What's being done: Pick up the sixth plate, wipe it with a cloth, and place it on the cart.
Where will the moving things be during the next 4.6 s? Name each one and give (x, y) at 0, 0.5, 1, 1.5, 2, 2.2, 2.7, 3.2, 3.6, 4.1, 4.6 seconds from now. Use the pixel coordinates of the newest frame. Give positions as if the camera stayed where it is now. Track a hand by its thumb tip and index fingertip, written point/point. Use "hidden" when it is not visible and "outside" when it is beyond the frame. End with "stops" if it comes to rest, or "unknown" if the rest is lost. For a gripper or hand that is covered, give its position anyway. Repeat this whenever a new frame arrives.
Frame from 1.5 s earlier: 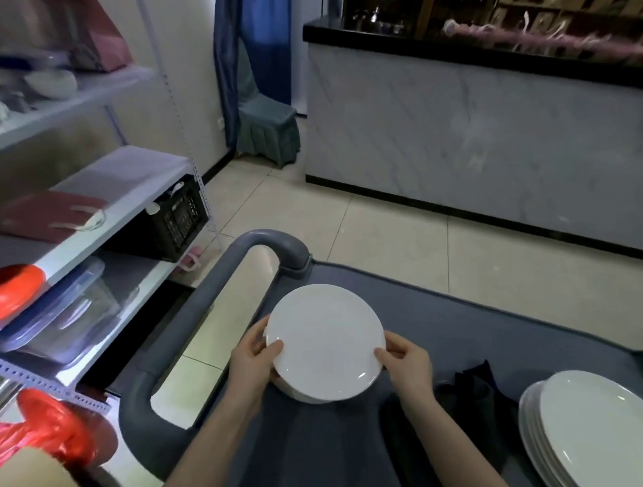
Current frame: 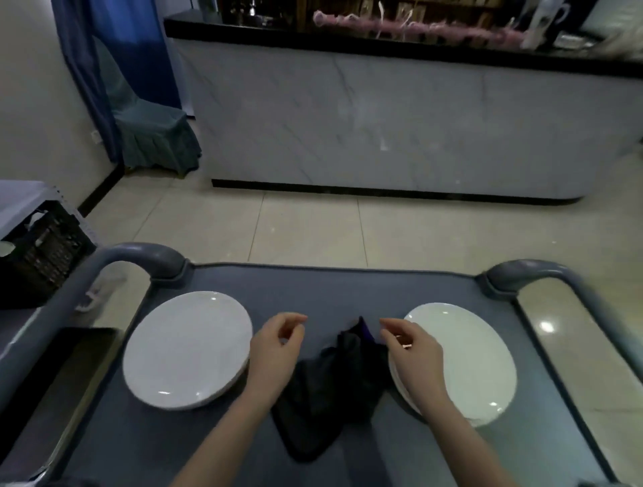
white round plate: (454, 363) (445, 359) (442, 359) (429, 341) (384, 357) (375, 365) (377, 362) (390, 353) (387, 347) (420, 325) (393, 333)
dark wiping cloth: (332, 390) (332, 390) (332, 390) (332, 390) (313, 409) (308, 412) (299, 350) (387, 373) (381, 334) (365, 329) (377, 330)
left hand: (298, 327)/(306, 321) (420, 358)/(413, 339) (411, 368)/(406, 347) (393, 360)/(382, 339) (296, 378)/(287, 357) (296, 379)/(291, 371) (281, 320)/(280, 316) (396, 353)/(413, 328) (428, 376)/(432, 335) (396, 341)/(393, 298) (453, 362)/(454, 319)
right hand: (384, 333)/(380, 324) (497, 368)/(504, 346) (505, 376)/(503, 351) (485, 333)/(483, 314) (432, 330)/(423, 325) (419, 334)/(409, 327) (422, 329)/(410, 325) (439, 327)/(428, 324) (448, 323)/(431, 329) (486, 302)/(477, 296) (463, 311)/(443, 310)

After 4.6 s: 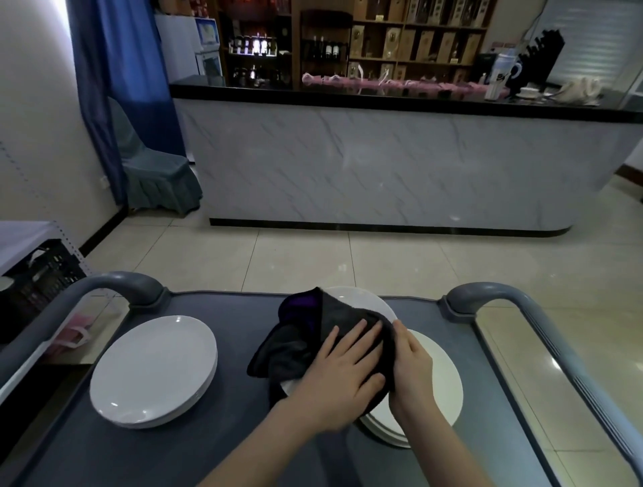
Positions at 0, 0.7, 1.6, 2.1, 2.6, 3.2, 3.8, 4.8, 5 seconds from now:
white round plate: (340, 349) (356, 343) (365, 373) (364, 371) (358, 367) (353, 374) (351, 382) (344, 359) (343, 377)
dark wiping cloth: (313, 341) (307, 360) (296, 371) (301, 371) (303, 359) (302, 363) (302, 368) (291, 367) (295, 369)
left hand: (380, 369)/(385, 331) (359, 389)/(364, 341) (328, 315)/(319, 313) (335, 318)/(342, 291) (329, 310)/(319, 312) (327, 314)/(325, 321) (326, 321)/(322, 329) (291, 311)/(293, 329) (312, 318)/(306, 331)
right hand: (392, 323)/(375, 323) (407, 316)/(397, 310) (363, 324)/(361, 327) (361, 321)/(359, 325) (368, 306)/(363, 313) (358, 310)/(349, 312) (346, 316)/(348, 328) (381, 310)/(369, 313) (352, 320)/(353, 324)

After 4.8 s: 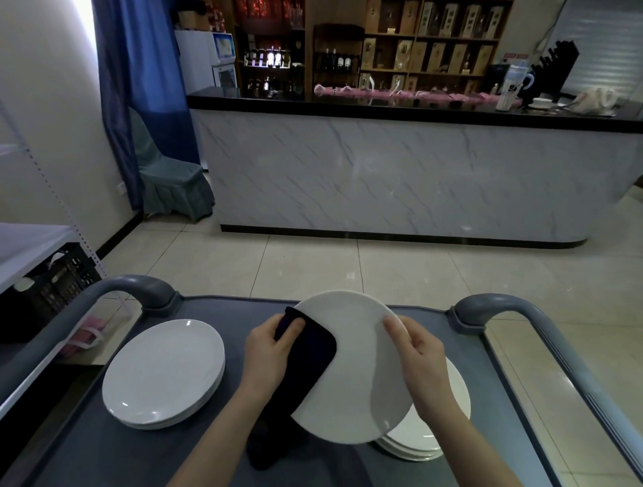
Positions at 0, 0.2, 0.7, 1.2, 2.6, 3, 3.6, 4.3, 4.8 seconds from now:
white round plate: (349, 367) (348, 385) (345, 370) (345, 388) (347, 391) (343, 371) (341, 370) (339, 348) (343, 387)
left hand: (298, 317)/(299, 336) (318, 325)/(312, 337) (296, 321)/(296, 338) (315, 326)/(308, 340) (319, 327)/(311, 340) (289, 323)/(289, 345) (302, 322)/(296, 333) (295, 326)/(295, 329) (316, 334)/(303, 341)
right hand: (386, 318)/(374, 322) (358, 328)/(359, 331) (380, 316)/(369, 320) (364, 322)/(361, 337) (347, 320)/(360, 342) (379, 318)/(371, 335) (376, 314)/(375, 338) (386, 304)/(389, 337) (345, 319)/(346, 335)

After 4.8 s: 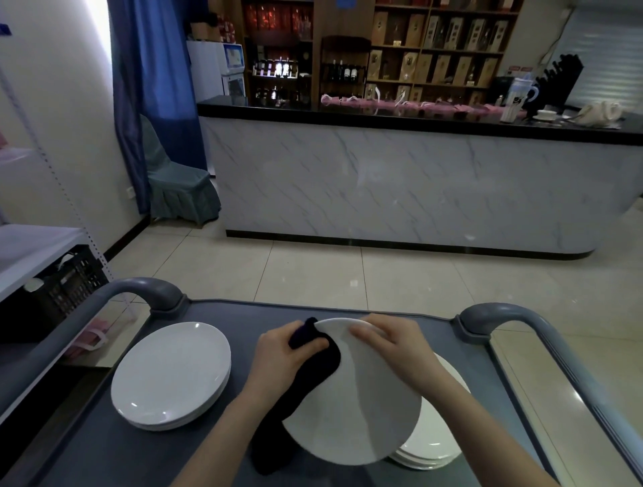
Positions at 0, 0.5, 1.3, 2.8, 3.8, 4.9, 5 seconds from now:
white round plate: (351, 392) (353, 365) (349, 394) (347, 388) (340, 357) (330, 340) (328, 336)
dark wiping cloth: (297, 386) (294, 377) (296, 381) (293, 386) (299, 383) (285, 395) (288, 390)
left hand: (324, 338)/(311, 345) (317, 332)/(311, 329) (326, 339)/(314, 345) (321, 347)/(302, 348) (303, 338)/(296, 343) (272, 325)/(281, 339) (265, 326)/(272, 337)
right hand: (353, 324)/(354, 340) (376, 307)/(384, 331) (345, 327)/(359, 342) (356, 326)/(360, 343) (382, 312)/(396, 347) (352, 371)/(335, 358) (349, 362)/(339, 355)

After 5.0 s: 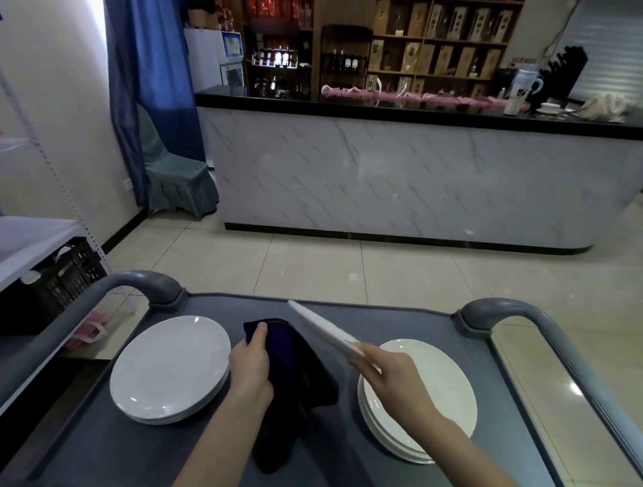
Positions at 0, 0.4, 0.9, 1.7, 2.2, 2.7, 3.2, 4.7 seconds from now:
white round plate: (330, 331) (360, 337) (365, 337) (377, 338) (385, 351) (368, 331) (264, 364) (168, 361)
dark wiping cloth: (289, 386) (306, 344) (312, 349) (313, 358) (320, 360) (303, 406) stops
left hand: (265, 321)/(273, 332) (341, 332)/(340, 299) (353, 327)/(351, 289) (354, 355)/(358, 318) (362, 338)/(362, 305) (297, 348)/(300, 339) (213, 378)/(210, 358) (114, 367)/(119, 364)
right hand: (351, 358)/(341, 351) (370, 340)/(357, 341) (390, 335)/(373, 334) (402, 337)/(387, 345) (405, 350)/(388, 349) (383, 340)/(377, 351) (285, 427)/(262, 401) (220, 362)/(224, 347)

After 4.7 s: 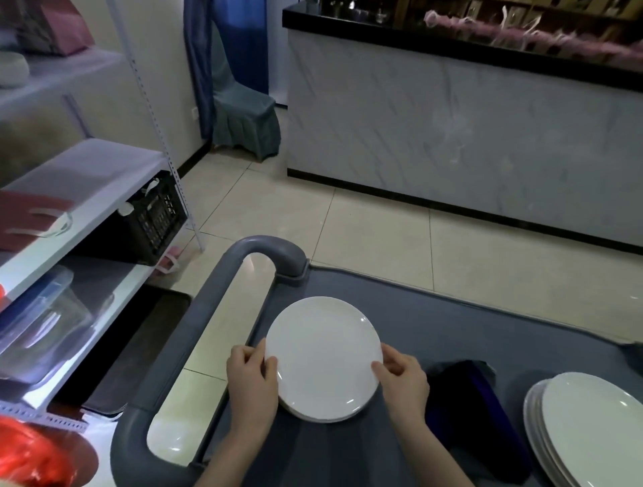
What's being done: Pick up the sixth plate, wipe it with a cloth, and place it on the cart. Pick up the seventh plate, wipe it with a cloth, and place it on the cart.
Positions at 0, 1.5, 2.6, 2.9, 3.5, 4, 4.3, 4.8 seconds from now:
white round plate: (606, 436) (597, 446) (587, 417) (566, 415) (552, 406) (549, 405) (553, 409) (556, 418)
dark wiping cloth: (474, 417) (474, 417) (474, 417) (474, 417) (490, 413) (563, 456) (561, 441) (538, 421)
left hand: (268, 353)/(271, 349) (574, 442)/(561, 415) (528, 409)/(519, 384) (468, 373)/(445, 352) (464, 330)/(469, 333) (570, 346)/(576, 346) (572, 406)/(594, 390) (607, 449)/(635, 409)
right hand: (376, 365)/(377, 347) outside outside outside/(642, 410) (638, 397)/(626, 392) (640, 392)/(631, 387) outside/(638, 393) outside

